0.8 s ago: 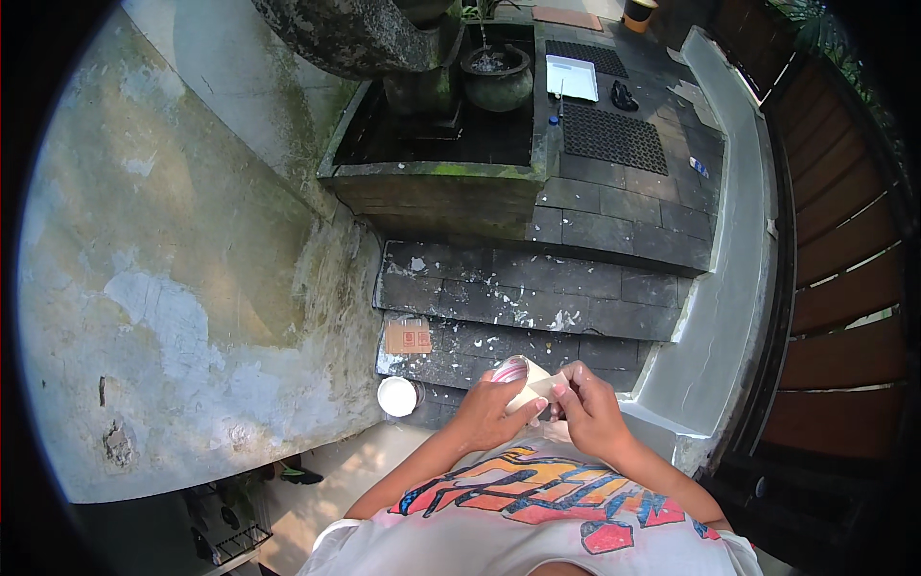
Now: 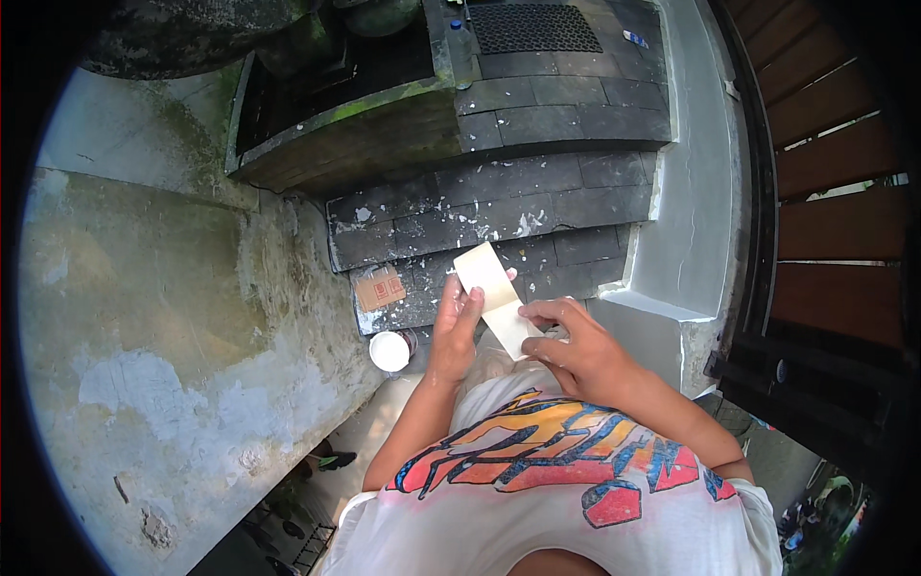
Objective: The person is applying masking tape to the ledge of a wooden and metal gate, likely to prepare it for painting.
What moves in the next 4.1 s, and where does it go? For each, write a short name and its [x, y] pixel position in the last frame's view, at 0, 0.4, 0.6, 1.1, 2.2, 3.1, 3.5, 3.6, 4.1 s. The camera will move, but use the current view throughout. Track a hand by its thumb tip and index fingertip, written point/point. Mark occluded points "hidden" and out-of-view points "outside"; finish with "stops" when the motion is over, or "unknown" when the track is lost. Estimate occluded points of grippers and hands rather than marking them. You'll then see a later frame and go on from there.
roll of cream masking tape: [485, 276] [551, 263] [557, 271] [559, 274] [636, 324] [651, 336] [600, 304] [620, 293] [670, 326]
strip of masking tape: hidden hidden hidden hidden hidden hidden [727, 299] [710, 305] [689, 384]
left hand: [476, 291]/[493, 269] [560, 312]/[549, 271] [574, 319]/[561, 275] [590, 310]/[575, 273] [649, 339]/[627, 337] [655, 317]/[633, 330] [596, 286]/[577, 304] [624, 300]/[601, 305] [662, 353]/[662, 342]
right hand: [548, 362]/[529, 349] [611, 276]/[587, 277] [606, 290]/[597, 286] [616, 309]/[594, 287] [664, 324]/[659, 318] [670, 332]/[671, 332] [731, 294]/[722, 293] [714, 305]/[710, 288] [682, 397]/[704, 376]

